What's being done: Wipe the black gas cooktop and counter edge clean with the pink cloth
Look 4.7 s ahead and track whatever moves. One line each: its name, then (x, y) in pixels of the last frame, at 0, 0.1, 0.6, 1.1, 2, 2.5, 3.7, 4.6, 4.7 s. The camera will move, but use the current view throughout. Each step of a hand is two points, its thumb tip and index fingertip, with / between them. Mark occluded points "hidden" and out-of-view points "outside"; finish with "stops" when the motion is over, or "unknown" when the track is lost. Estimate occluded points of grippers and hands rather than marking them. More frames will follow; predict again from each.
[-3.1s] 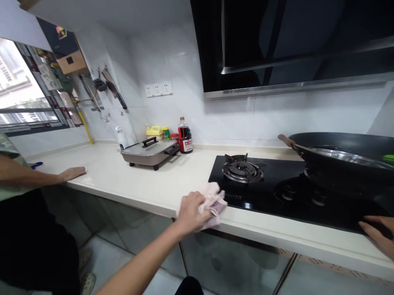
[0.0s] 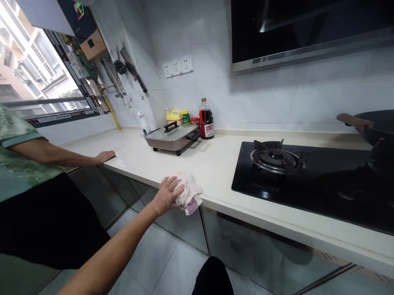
pink cloth: (186, 193) (180, 190) (220, 204) (329, 240) (286, 217) outside outside outside outside
left hand: (183, 202)/(183, 190) (178, 200)/(178, 188) (225, 217)/(225, 198) (337, 249)/(354, 238) (265, 190)/(262, 183) (263, 195)/(256, 186) (270, 199)/(263, 187) (265, 197)/(263, 188) (266, 197)/(263, 188)

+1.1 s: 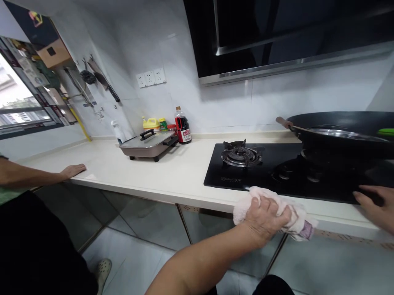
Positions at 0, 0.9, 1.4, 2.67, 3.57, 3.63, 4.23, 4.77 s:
pink cloth: (274, 214) (246, 203) (331, 214) outside outside outside (287, 200) (252, 197)
left hand: (279, 219)/(288, 208) (228, 183)/(226, 178) (227, 187)/(224, 181) (232, 190)/(228, 181) (229, 189)/(228, 182) (230, 188)/(228, 182) (227, 185)/(227, 181) (229, 187)/(226, 185)
right hand: (352, 188)/(357, 191) (226, 209)/(225, 190) (317, 223)/(310, 206) outside outside outside (271, 194)/(270, 187) (237, 195)/(236, 186)

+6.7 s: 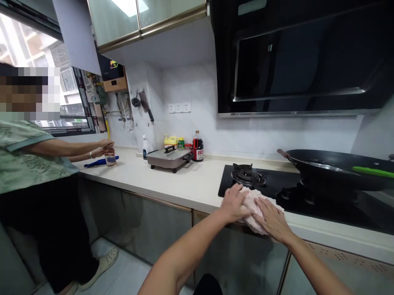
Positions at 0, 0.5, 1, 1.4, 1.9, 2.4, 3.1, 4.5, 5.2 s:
pink cloth: (259, 210) (260, 211) (220, 204) (185, 199) (218, 207) (239, 212) (203, 205) (226, 205) (250, 212)
left hand: (251, 212)/(248, 193) (275, 234)/(270, 205) (228, 222)/(227, 201) (188, 212)/(189, 192) (234, 223)/(226, 202) (239, 225)/(245, 211) (208, 216)/(209, 197) (230, 221)/(235, 200) (219, 212)/(221, 196)
right hand: (257, 214)/(255, 201) (299, 230)/(297, 219) (301, 236)/(297, 226) (299, 234)/(299, 220) (295, 233)/(301, 219) (299, 235)/(303, 218) (293, 230)/(300, 218) (294, 231)/(298, 217) (238, 223)/(238, 199)

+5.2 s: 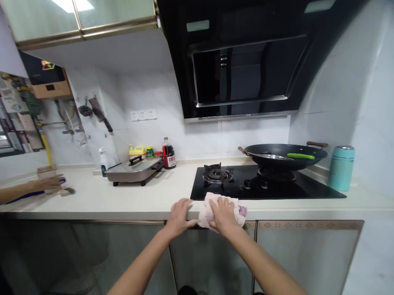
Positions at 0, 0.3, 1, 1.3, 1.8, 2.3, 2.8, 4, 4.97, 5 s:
pink cloth: (221, 211) (218, 210) (303, 213) (214, 211) (284, 210) (262, 210) (298, 210) (275, 183) (253, 178) (254, 180)
left hand: (193, 219)/(193, 203) (186, 210)/(185, 204) (187, 211)/(186, 203) (187, 210)/(186, 203) (186, 211)/(185, 203) (187, 210)/(185, 203) (186, 213)/(184, 204) (188, 202)/(186, 202) stops
right hand: (212, 226)/(209, 202) (212, 225)/(206, 203) (296, 221)/(287, 201) (212, 225)/(206, 203) (284, 222)/(274, 201) (258, 220)/(250, 200) (303, 219)/(288, 201) (268, 180)/(266, 177) (256, 169)/(257, 168) (256, 170)/(257, 167)

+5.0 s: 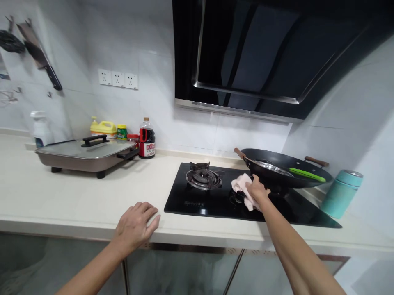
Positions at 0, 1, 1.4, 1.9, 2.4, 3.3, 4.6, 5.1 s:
pink cloth: (246, 190) (248, 198) (250, 210) (223, 195) (230, 187) (186, 191) (329, 225) (276, 210)
right hand: (250, 179)/(251, 175) (244, 202)/(247, 191) (248, 217)/(249, 203) (217, 194)/(217, 186) (220, 184)/(223, 183) (174, 195)/(175, 185) (319, 218)/(329, 218) (276, 210)/(274, 201)

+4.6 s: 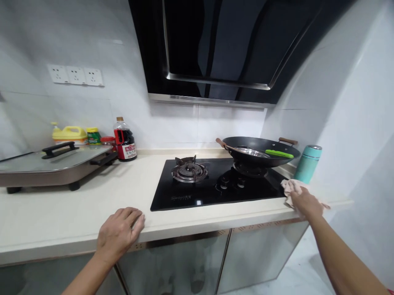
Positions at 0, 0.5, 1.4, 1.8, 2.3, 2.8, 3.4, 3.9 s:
pink cloth: (299, 195) (255, 191) (219, 199) (164, 211) (158, 231) (167, 220) (196, 221) (96, 242)
left hand: (142, 217)/(141, 217) (142, 218)/(141, 219) (143, 219)/(141, 221) (139, 215)/(141, 214) (157, 222)/(155, 206) (193, 234)/(183, 216) (212, 235)/(200, 208) (92, 259)/(90, 234)
right hand: (291, 191)/(299, 189) (256, 191)/(254, 183) (215, 200)/(215, 193) (160, 217)/(158, 207) (168, 218)/(164, 197) (215, 203)/(212, 199) (219, 201)/(215, 201) (217, 205)/(214, 201)

